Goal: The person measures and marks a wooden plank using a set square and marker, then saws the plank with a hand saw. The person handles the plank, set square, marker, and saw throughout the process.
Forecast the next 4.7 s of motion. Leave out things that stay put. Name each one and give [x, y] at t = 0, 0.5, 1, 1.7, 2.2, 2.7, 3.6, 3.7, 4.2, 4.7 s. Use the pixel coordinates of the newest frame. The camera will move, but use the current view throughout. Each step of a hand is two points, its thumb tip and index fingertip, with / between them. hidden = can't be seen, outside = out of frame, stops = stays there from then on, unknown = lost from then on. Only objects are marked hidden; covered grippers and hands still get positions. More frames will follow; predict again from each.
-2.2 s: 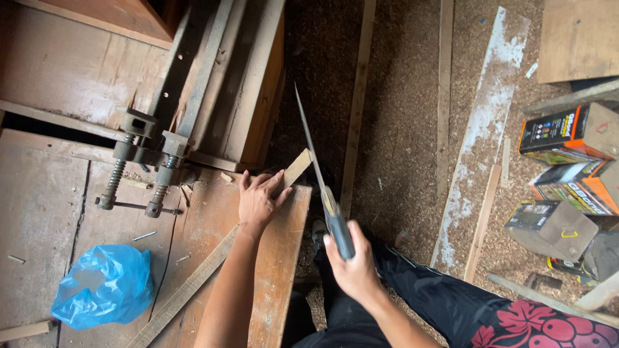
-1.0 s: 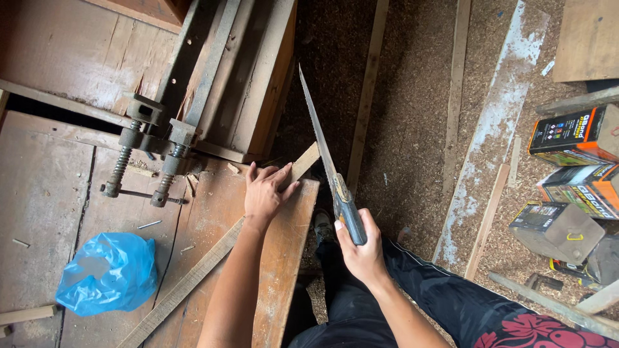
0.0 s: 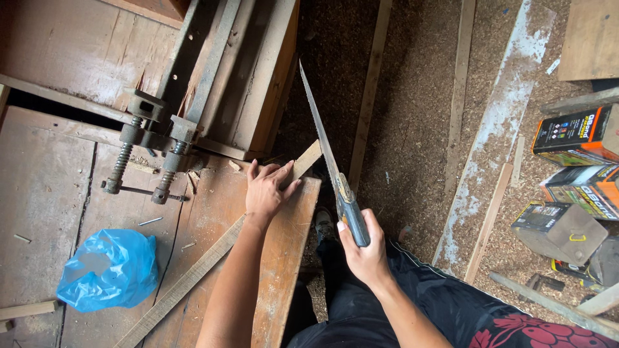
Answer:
hand saw with dark handle: [334, 172] [326, 160] [339, 177] [332, 176] [331, 177] [334, 183] [344, 181] [344, 187] [344, 195] [338, 194]
long narrow wooden plank: [193, 276] [193, 275] [193, 275] [189, 277] [190, 280] [190, 283] [190, 290] [189, 287] [174, 294] [162, 298]
left hand: [301, 181]/[291, 159] [299, 181]/[291, 159] [299, 183]/[290, 162] [298, 185]/[290, 162] [298, 187]/[290, 166] [298, 187]/[288, 166] [298, 191]/[280, 165] [290, 192]/[268, 167] [254, 225]/[234, 213] [243, 237]/[221, 223]
right hand: [340, 224]/[347, 227] [329, 210]/[338, 214] [342, 230]/[349, 233] [335, 224]/[344, 229] [337, 230]/[343, 233] [341, 238]/[347, 239] [351, 236]/[357, 238] [352, 237]/[358, 240] [351, 238]/[355, 241] [341, 250]/[347, 251]

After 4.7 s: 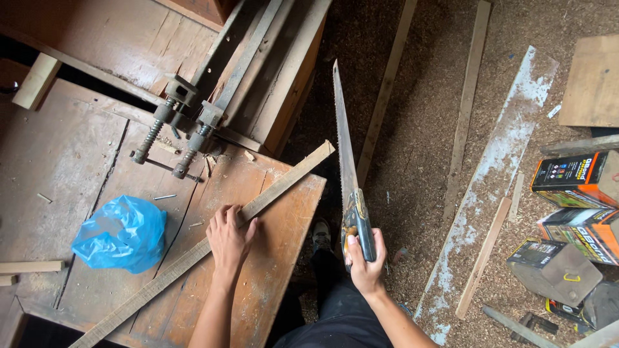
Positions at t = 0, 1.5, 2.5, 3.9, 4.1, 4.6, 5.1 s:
hand saw with dark handle: [350, 184] [339, 167] [340, 172] [332, 159] [335, 151] [331, 144] [328, 154]
long narrow wooden plank: [179, 268] [197, 250] [204, 247] [205, 246] [209, 240] [212, 241] [210, 247]
left hand: [257, 219]/[238, 205] [316, 163]/[304, 140] [310, 167]/[299, 149] [309, 164]/[297, 151] stops
right hand: [349, 238]/[355, 240] [339, 224]/[349, 226] [346, 232]/[351, 234] [332, 212]/[340, 216] [334, 199]/[342, 203] [327, 191]/[336, 195] [328, 201]/[336, 206]

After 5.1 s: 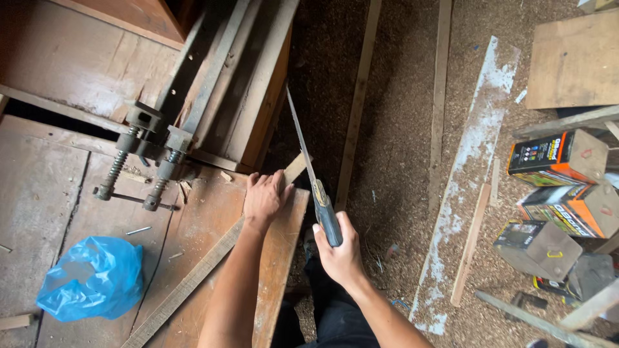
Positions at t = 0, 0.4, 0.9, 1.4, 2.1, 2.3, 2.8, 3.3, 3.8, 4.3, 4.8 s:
hand saw with dark handle: [313, 178] [318, 184] [318, 181] [316, 177] [320, 162] [318, 165] [317, 162] [320, 169] [299, 218] [255, 312] [284, 346]
long narrow wooden plank: [193, 278] [195, 278] [192, 282] [193, 281] [201, 273] [203, 272] [203, 275] [197, 277] outside outside outside
left hand: [293, 185]/[280, 171] [292, 184]/[278, 169] [290, 183]/[278, 169] [291, 180]/[277, 169] [290, 182]/[276, 169] [290, 180]/[276, 168] [290, 180]/[277, 168] [292, 183]/[279, 172] [191, 311]/[167, 304] outside outside
right hand: [315, 225]/[324, 229] [325, 233]/[333, 236] [326, 230]/[336, 234] [327, 229]/[335, 232] [328, 197]/[335, 203] [326, 203]/[337, 209] [324, 200]/[331, 204] [329, 208]/[336, 212] [329, 281]/[335, 278] outside outside

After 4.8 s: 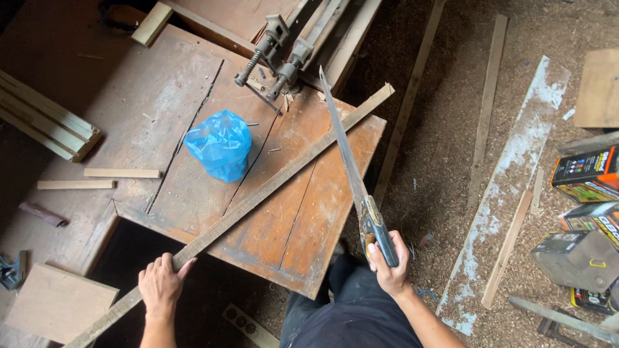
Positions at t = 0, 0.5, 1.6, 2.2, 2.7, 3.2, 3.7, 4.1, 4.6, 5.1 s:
hand saw with dark handle: [358, 186] [359, 181] [360, 206] [363, 214] [363, 210] [361, 208] [353, 203] [352, 204] [359, 211] [360, 208]
long narrow wooden plank: [208, 238] [212, 225] [267, 169] [262, 160] [273, 164] [313, 175] [314, 175] [313, 179] [326, 187] [325, 184]
left hand: [194, 258]/[169, 262] [204, 240]/[176, 241] [260, 177]/[253, 156] [252, 168]/[251, 150] [269, 173]/[270, 154] [311, 184]/[311, 166] [312, 187]/[311, 169] [313, 185]/[307, 172] [278, 169]/[267, 153] [274, 171]/[263, 155]
right hand: [370, 244]/[377, 245] [371, 237]/[377, 238] [329, 259]/[335, 261] [333, 263]/[339, 265] [335, 259]/[340, 262] [333, 259]/[339, 262] [327, 255]/[332, 259] [328, 252]/[334, 256] [333, 260]/[338, 264] [334, 254]/[338, 259]

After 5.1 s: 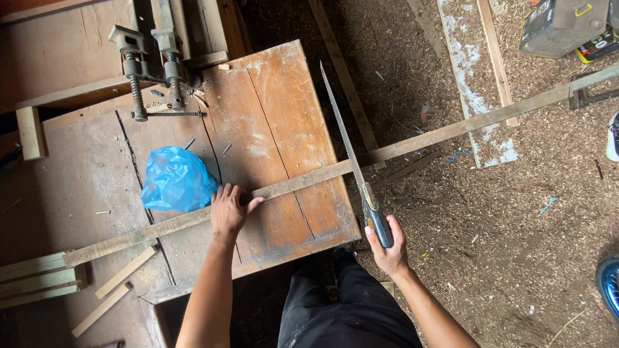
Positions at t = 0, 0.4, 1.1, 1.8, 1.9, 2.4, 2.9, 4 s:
hand saw with dark handle: [359, 174] [363, 170] [358, 171] [352, 171] [352, 170] [353, 170] [348, 169] [344, 156]
long narrow wooden plank: [314, 177] [323, 175] [296, 179] [314, 173] [317, 170] [316, 168] stops
left hand: [264, 200]/[243, 193] [275, 207]/[253, 197] [266, 200]/[244, 188] [265, 200]/[243, 191] [267, 199]/[245, 189] [302, 154]/[280, 143] [313, 175]/[293, 145] [316, 180]/[312, 161]
right hand: [368, 228]/[375, 228] [370, 225]/[375, 226] [366, 226]/[372, 226] [361, 227]/[369, 227] [361, 227]/[368, 227] [360, 227]/[368, 228] [361, 225]/[368, 224] [346, 188]/[356, 192]

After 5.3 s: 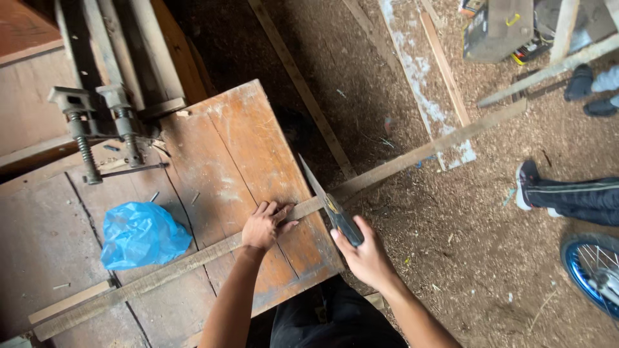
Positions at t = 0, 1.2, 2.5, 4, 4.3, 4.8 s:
hand saw with dark handle: [329, 203] [323, 201] [327, 216] [320, 203] [330, 226] [327, 222]
right hand: [336, 232]/[341, 237] [327, 226]/[332, 227] [334, 254]/[340, 255] [326, 239]/[333, 241] [340, 269]/[345, 263] [336, 265]/[341, 262]

